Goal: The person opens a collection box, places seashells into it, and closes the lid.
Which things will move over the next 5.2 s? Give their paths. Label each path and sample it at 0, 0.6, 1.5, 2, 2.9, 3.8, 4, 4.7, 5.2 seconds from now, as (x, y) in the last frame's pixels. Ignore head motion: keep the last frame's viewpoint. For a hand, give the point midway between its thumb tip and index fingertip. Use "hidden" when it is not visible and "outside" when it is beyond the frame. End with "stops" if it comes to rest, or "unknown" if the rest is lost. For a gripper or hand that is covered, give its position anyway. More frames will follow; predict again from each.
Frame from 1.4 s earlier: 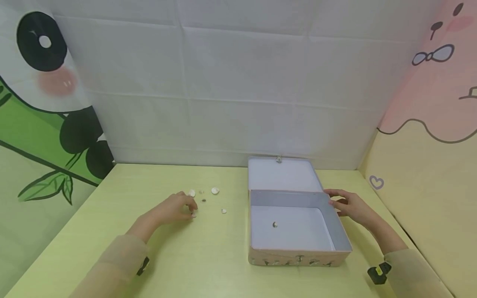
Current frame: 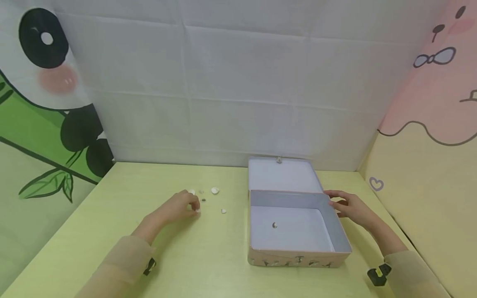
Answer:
small white seashell: (198, 211) (208, 202) (244, 199) (264, 202) (266, 225) stops
left hand: (191, 212) (202, 204) (238, 199) (257, 202) (262, 210) (238, 202) (227, 202) (197, 207) (181, 212)

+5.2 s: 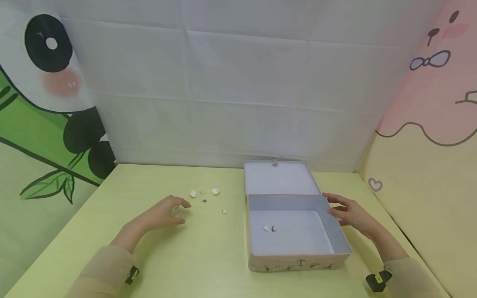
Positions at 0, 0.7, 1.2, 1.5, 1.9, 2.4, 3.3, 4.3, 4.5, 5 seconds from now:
large white seashell: (179, 217) (179, 217) (179, 217) (180, 217) (182, 214) (190, 205) (215, 189) (264, 197) (269, 202) (270, 230)
left hand: (182, 213) (177, 215) (177, 218) (177, 218) (178, 214) (186, 205) (212, 190) (259, 198) (263, 203) (266, 209)

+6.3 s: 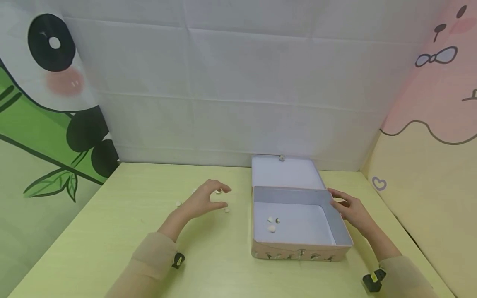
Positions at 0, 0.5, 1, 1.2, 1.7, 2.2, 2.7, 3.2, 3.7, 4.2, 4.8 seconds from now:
tiny white seashell: (227, 210) (227, 210) (227, 210) (227, 210) (227, 210) (227, 206) (232, 202) (248, 196) (265, 198) (278, 203) (273, 211)
left hand: (223, 197) (219, 202) (220, 209) (221, 210) (221, 211) (220, 207) (227, 202) (242, 198) (259, 199) (271, 203) (273, 205)

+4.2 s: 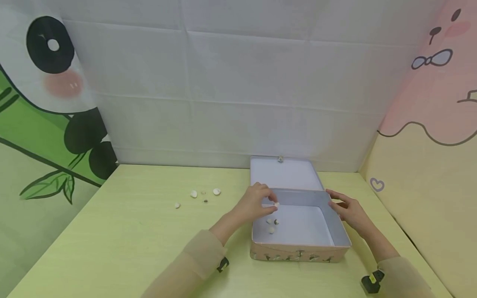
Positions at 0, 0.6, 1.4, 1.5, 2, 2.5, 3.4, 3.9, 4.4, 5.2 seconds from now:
tiny white seashell: (277, 204) (271, 212) (263, 223) stops
left hand: (269, 204) (272, 206) (260, 203) (257, 202) (234, 192) (207, 189) (172, 194) (171, 202) (172, 206) (174, 201)

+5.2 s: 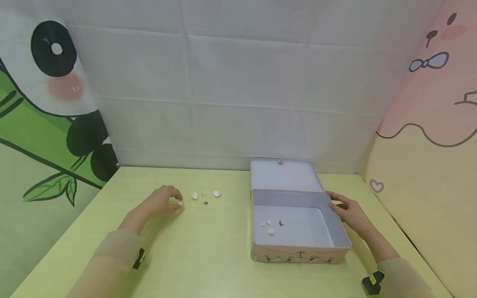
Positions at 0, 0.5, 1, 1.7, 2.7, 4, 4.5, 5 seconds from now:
small cream seashell: (180, 203) (187, 196) (199, 188) (226, 181) (266, 197) (277, 222) stops
left hand: (175, 203) (181, 197) (192, 189) (220, 182) (260, 198) (258, 203) (242, 198) (221, 191)

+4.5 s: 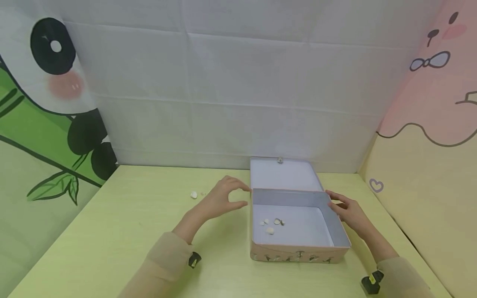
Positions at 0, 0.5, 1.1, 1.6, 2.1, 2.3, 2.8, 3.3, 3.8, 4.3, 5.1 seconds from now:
round white seashell: (194, 195) (194, 195) (194, 195) (194, 195) (193, 195) (194, 195) (192, 195) (192, 192) (198, 190) (207, 189) (235, 194)
left hand: (241, 197) (220, 190) (198, 187) (188, 192) (189, 194) (189, 194) (188, 195) (187, 192) (192, 191) (202, 190) (229, 195)

